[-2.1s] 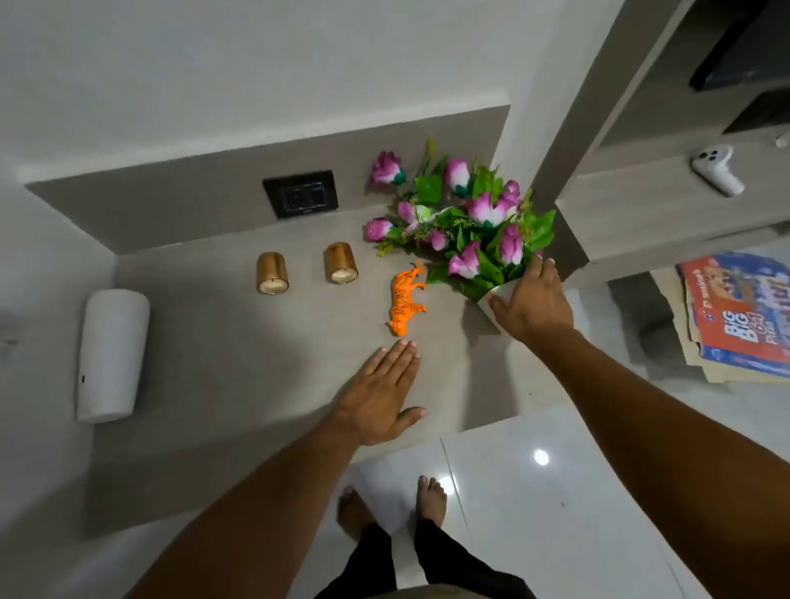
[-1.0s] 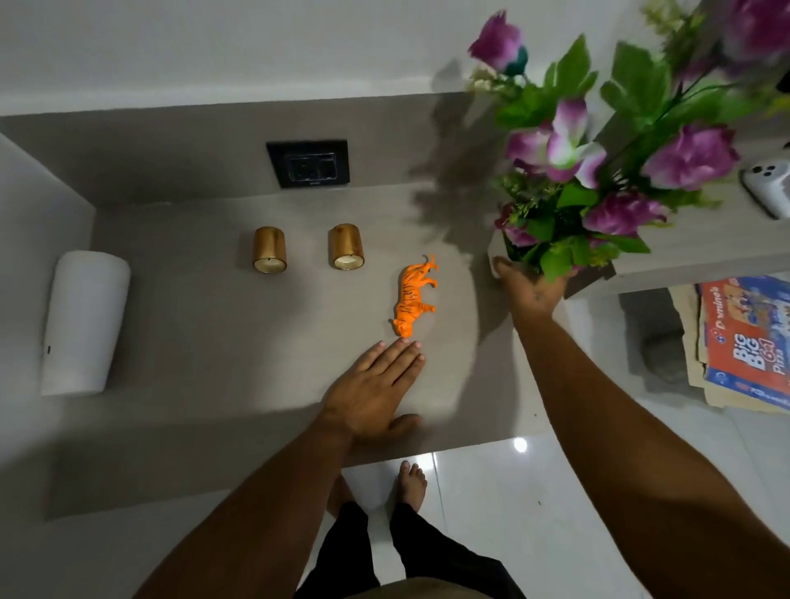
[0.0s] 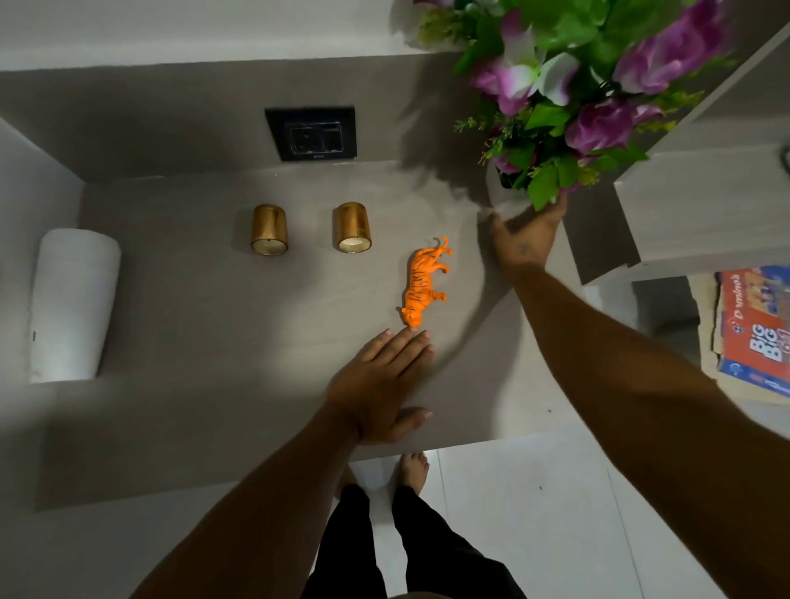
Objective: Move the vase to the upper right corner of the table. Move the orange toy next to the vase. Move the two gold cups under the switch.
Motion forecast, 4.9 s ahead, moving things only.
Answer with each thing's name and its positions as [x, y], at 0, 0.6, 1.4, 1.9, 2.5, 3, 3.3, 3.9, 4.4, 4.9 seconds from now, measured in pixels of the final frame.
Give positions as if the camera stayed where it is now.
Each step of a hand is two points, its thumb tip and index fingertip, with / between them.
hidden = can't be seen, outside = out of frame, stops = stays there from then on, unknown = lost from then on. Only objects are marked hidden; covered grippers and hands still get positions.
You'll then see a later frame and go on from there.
orange toy tiger: [421, 283] [421, 283] [435, 246] [442, 209] stops
gold candle cup: [269, 230] [269, 230] [269, 230] [269, 230] [269, 230] [269, 230] [269, 230] [269, 230] [265, 224] [269, 196]
gold candle cup: [352, 227] [352, 227] [352, 227] [352, 227] [352, 227] [352, 227] [352, 227] [352, 227] [357, 213] [355, 180]
left hand: [425, 408]/[428, 345] [421, 405]/[412, 345] [419, 400]/[408, 343] [419, 399]/[408, 343] [419, 399]/[409, 343] [395, 390]/[378, 336] [324, 383]/[294, 336] [296, 268]/[225, 251] [285, 233]/[245, 226] [288, 199]/[264, 190]
right hand: [490, 212]/[552, 191] [472, 308]/[497, 280] [417, 276]/[424, 249] [442, 245]/[433, 219] [448, 247]/[436, 226] [425, 308]/[444, 278] [349, 360]/[372, 314] [333, 250]/[389, 217] [344, 228]/[374, 204] [335, 195]/[359, 172]

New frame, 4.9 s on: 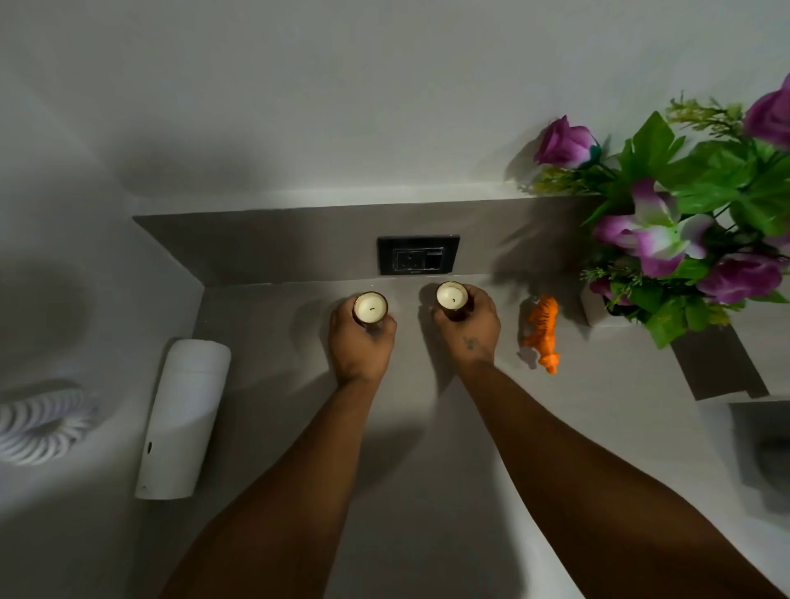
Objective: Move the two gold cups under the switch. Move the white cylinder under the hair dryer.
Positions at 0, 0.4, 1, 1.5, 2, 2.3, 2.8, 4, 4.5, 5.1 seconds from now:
white cylindrical air freshener: [183, 419] [183, 419] [183, 419] [183, 419] [183, 419] [183, 419] [193, 414] [183, 295] [188, 288] [187, 287]
left hand: [389, 316]/[366, 306] [393, 318]/[362, 300] [388, 324]/[356, 306] [386, 336]/[340, 310] [330, 481]/[293, 445] [252, 512]/[169, 491] [191, 507]/[170, 459] [196, 269]/[153, 228] [194, 270]/[159, 236] [201, 277]/[150, 234]
right hand: [432, 312]/[456, 290] [433, 314]/[454, 291] [439, 321]/[461, 297] [436, 347]/[481, 321] [380, 466]/[396, 416] [381, 472]/[393, 419] [384, 471]/[398, 420] [372, 467]/[392, 425] [373, 462]/[400, 443] [374, 463]/[398, 435]

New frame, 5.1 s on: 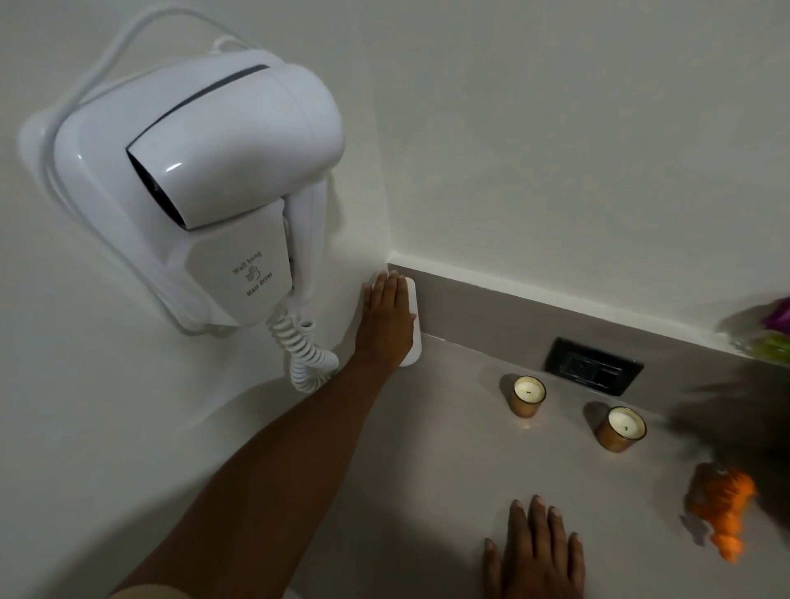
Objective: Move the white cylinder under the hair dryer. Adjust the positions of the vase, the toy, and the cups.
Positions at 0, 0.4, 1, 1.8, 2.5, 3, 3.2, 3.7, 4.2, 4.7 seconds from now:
white vase with purple flowers: [778, 346] [778, 346] [778, 346] outside outside stops
left hand: [413, 316]/[397, 276] [451, 387]/[427, 336] [558, 581]/[547, 515] [571, 593]/[552, 511] [572, 592]/[550, 510] [567, 590]/[551, 510] [569, 591]/[551, 510] [572, 589]/[552, 507] [529, 460]/[483, 414] [541, 423]/[514, 387]
right hand: [490, 533]/[514, 526] [494, 543]/[518, 517] outside/[596, 564] outside outside outside [732, 534]/[779, 531] [704, 520]/[710, 503] [598, 451]/[668, 438] [595, 437]/[635, 421]

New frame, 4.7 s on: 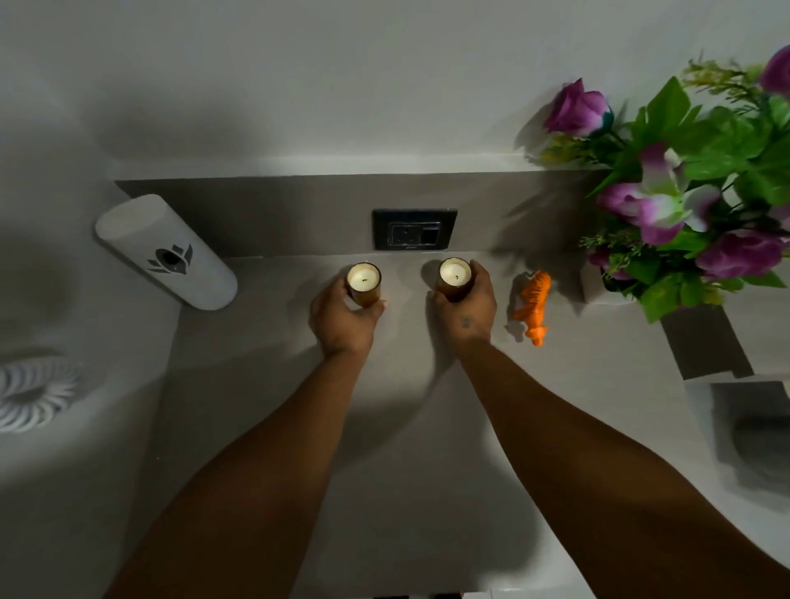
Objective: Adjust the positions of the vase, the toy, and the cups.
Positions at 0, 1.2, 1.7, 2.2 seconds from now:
left hand: [387, 304]/[352, 279] [380, 295]/[345, 274] [330, 344]/[282, 319] [243, 294]/[162, 296]
right hand: [435, 296]/[464, 266] [436, 289]/[464, 267] [377, 436]/[393, 388] [372, 437]/[397, 395]

